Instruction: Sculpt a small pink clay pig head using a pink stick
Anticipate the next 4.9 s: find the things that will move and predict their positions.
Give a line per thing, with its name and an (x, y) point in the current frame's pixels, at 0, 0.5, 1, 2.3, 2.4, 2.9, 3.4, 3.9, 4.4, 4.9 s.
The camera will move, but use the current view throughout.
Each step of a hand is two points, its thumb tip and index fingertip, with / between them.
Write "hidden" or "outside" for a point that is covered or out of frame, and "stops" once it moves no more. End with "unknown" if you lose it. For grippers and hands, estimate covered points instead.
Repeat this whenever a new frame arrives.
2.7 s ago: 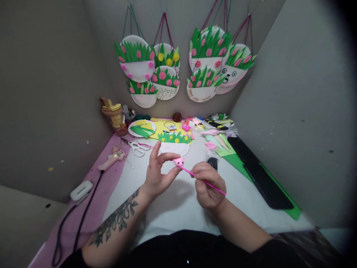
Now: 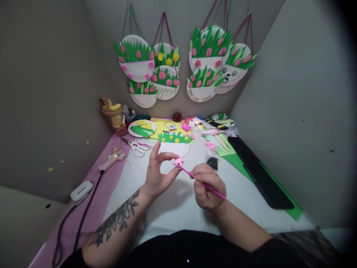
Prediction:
small pink clay pig head: (178, 162) (179, 162) (178, 160) (164, 149) (164, 150) (174, 158) (177, 161) (176, 161) (172, 158) (177, 161)
thin pink sculpting stick: (203, 183) (204, 183) (205, 183) (204, 171) (204, 173) (207, 180) (207, 184) (220, 182) (215, 163) (220, 182)
left hand: (181, 168)/(159, 141) (181, 169)/(159, 142) (179, 167)/(158, 139) (166, 154)/(144, 131) (167, 155)/(145, 132) (178, 165)/(155, 137) (181, 168)/(159, 139) (180, 167)/(158, 139) (176, 165)/(153, 137) (180, 168)/(158, 139)
right hand: (196, 183)/(195, 179) (195, 183)/(194, 178) (199, 186)/(197, 181) (198, 171)/(193, 168) (199, 173)/(193, 169) (197, 179)/(198, 174) (196, 183)/(197, 176) (213, 183)/(204, 177) (213, 166)/(216, 163) (206, 180)/(203, 173)

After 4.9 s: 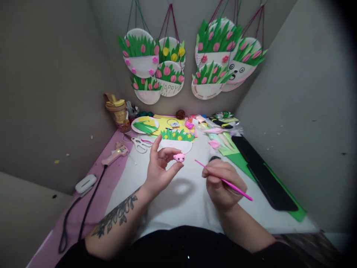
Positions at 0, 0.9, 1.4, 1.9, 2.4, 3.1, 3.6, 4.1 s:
thin pink sculpting stick: (224, 180) (214, 182) (211, 181) (211, 181) (213, 183) (209, 184) (208, 184) (216, 190)
right hand: (209, 177)/(207, 170) (199, 182)/(200, 173) (198, 180)/(199, 173) (197, 181)/(198, 172) (199, 183)/(200, 174) (196, 180)/(194, 173) (196, 179)/(194, 172) (202, 187)/(202, 178)

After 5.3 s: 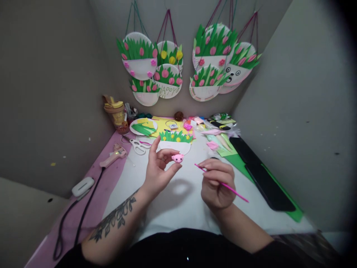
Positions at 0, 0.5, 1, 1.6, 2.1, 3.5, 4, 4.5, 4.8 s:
thin pink sculpting stick: (221, 183) (210, 172) (212, 182) (211, 183) (210, 184) (210, 184) (207, 186) stops
left hand: (181, 165)/(160, 137) (179, 164)/(158, 137) (182, 167)/(162, 139) (184, 169)/(164, 139) stops
right hand: (208, 179)/(203, 174) (204, 172)/(206, 167) (201, 180)/(203, 175) (202, 185)/(203, 176) (202, 185)/(200, 177) (201, 185)/(201, 176) (199, 187)/(196, 179) stops

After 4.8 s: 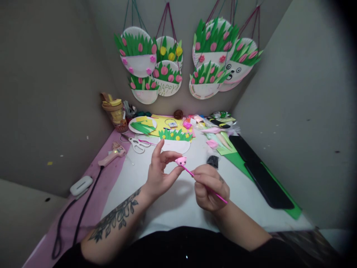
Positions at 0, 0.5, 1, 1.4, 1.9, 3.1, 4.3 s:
small pink clay pig head: (181, 162) (181, 162) (181, 161) (181, 161) (180, 161) (181, 162) (175, 154)
thin pink sculpting stick: (205, 185) (205, 184) (205, 184) (205, 183) (205, 183) (208, 181) (219, 171)
left hand: (184, 169)/(164, 140) (184, 168)/(164, 140) (183, 168)/(163, 140) (182, 168)/(163, 140) (182, 168)/(163, 139) (183, 169)/(163, 140) (177, 160)/(158, 134)
right hand: (197, 185)/(194, 178) (197, 183)/(195, 178) (197, 185)/(195, 178) (197, 185)/(194, 178) (198, 183)/(196, 178) (202, 182)/(198, 177) (213, 171)/(211, 167)

